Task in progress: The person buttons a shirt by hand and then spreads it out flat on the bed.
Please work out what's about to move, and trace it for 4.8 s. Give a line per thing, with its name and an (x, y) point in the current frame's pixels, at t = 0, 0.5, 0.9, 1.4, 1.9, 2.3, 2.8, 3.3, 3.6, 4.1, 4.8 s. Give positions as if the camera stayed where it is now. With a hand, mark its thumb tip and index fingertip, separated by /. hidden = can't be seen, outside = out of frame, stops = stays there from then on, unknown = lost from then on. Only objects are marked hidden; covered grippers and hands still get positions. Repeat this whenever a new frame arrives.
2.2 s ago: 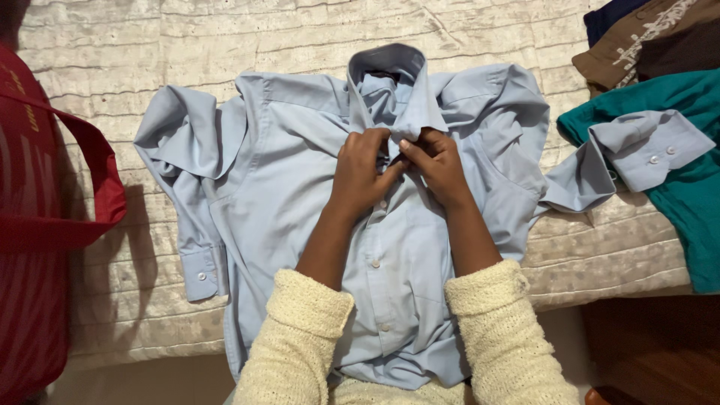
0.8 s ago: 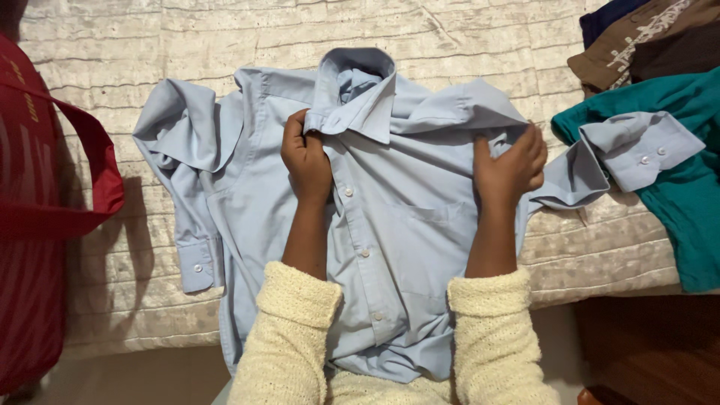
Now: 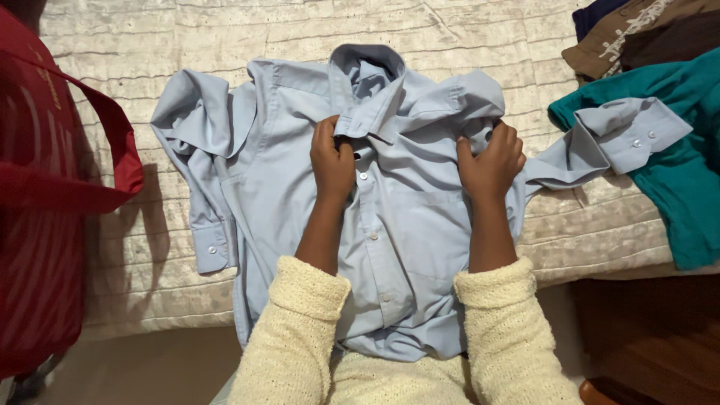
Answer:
light blue button-up shirt: (371, 208) (371, 215) (368, 216) (374, 209) (370, 216) (368, 216) (381, 209) (397, 179) (405, 156) (408, 118) (406, 112)
left hand: (339, 144)/(343, 121) (361, 161)/(341, 142) (364, 177)/(347, 153) (352, 216)/(325, 191) (283, 232)/(208, 218) (271, 225)/(244, 209) (352, 212)/(345, 196) (395, 129)/(395, 114) (401, 88)/(399, 70) (404, 39)/(400, 24) (403, 86)/(393, 34)
right hand: (461, 140)/(493, 126) (457, 177)/(473, 169) (483, 210)/(512, 201) (500, 217)/(525, 197) (503, 223)/(511, 197) (488, 241)/(476, 206) (476, 221)/(494, 178) (418, 146)/(437, 107) (422, 100)/(437, 65) (426, 55)/(436, 29) (433, 41)/(449, 28)

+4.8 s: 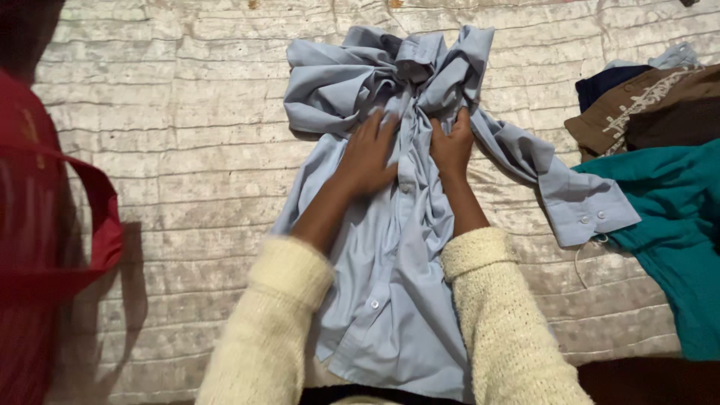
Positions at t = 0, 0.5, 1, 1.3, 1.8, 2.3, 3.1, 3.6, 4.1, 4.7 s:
light blue button-up shirt: (405, 186) (402, 199) (410, 208) (372, 194) (363, 221) (316, 222) (311, 248) (308, 240) (310, 257) (319, 223)
left hand: (402, 164)/(392, 115) (219, 204)/(237, 188) (344, 272)/(359, 242) (233, 227)/(240, 235) (320, 258)/(298, 197) (87, 236)/(64, 218) (74, 348)/(84, 313) (107, 341)/(104, 312) (127, 340)/(118, 313) (221, 269)/(209, 241)
right hand: (432, 118)/(448, 106) (475, 136)/(464, 121) (544, 127)/(530, 101) (255, 226)/(247, 189) (287, 298)/(291, 292) (336, 324)/(342, 289) (468, 331)/(474, 308) (448, 316)/(451, 305) outside (369, 353)/(358, 318)

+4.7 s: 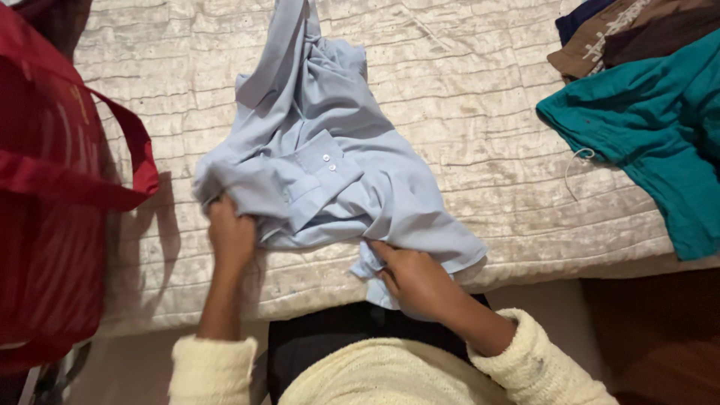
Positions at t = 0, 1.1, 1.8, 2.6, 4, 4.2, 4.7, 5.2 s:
light blue button-up shirt: (332, 163) (379, 33) (362, 94) (400, 166) (401, 67) (402, 66) (399, 96) (403, 129)
left hand: (245, 214)/(234, 190) (302, 45)/(302, 33) (155, 195)/(165, 170) (127, 229)/(127, 211) (202, 230)/(215, 217) (191, 238)/(199, 221) (148, 282)/(168, 253) (120, 336)/(110, 321)
right hand: (383, 269)/(372, 240) (447, 58)/(449, 57) (631, 159)/(629, 155) (616, 117)/(609, 107) (588, 169)/(581, 167) (590, 173)/(583, 169) (603, 208)/(588, 194) (611, 245)/(604, 240)

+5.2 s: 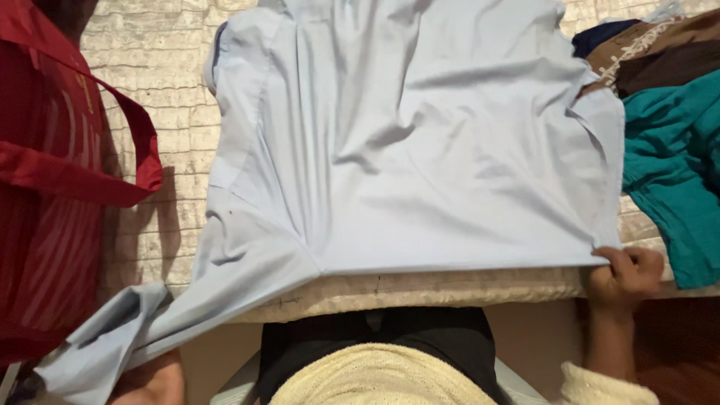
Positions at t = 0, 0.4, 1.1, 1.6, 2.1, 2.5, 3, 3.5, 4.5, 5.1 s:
light blue button-up shirt: (405, 135) (405, 141) (412, 141) (419, 143) (400, 147) (398, 154) (399, 148) (399, 149) (395, 132) (385, 132)
left hand: (110, 330)/(101, 314) (181, 357)/(159, 349) (236, 244)/(208, 233) (250, 261)/(229, 221) (245, 262)/(215, 242) (229, 293)/(224, 253) (208, 272)/(206, 264) (217, 221)/(206, 201) (215, 76)/(177, 82) (178, 55)/(172, 59)
right hand: (608, 261)/(601, 255) (614, 302)/(604, 278) (598, 284)/(604, 262) (602, 183)/(645, 171) (597, 193)/(599, 171) (625, 200)/(626, 175) (628, 184)/(640, 180) (646, 148)/(634, 154) (568, 69)/(594, 60) (588, 57)/(600, 56)

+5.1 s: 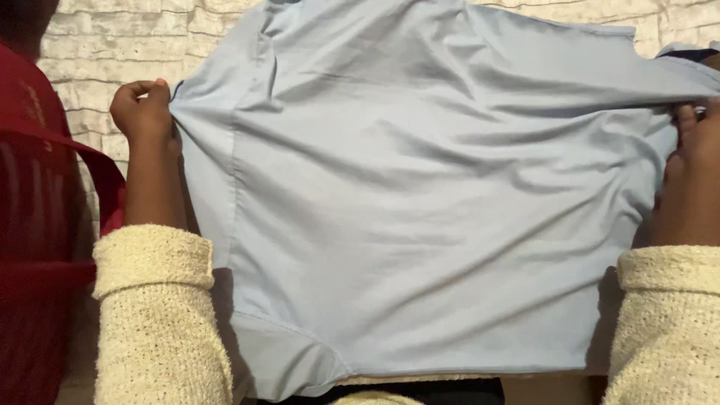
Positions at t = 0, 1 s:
left hand: (167, 82)/(160, 86) (252, 165)/(237, 130)
right hand: (668, 112)/(682, 110) (535, 126)/(551, 99)

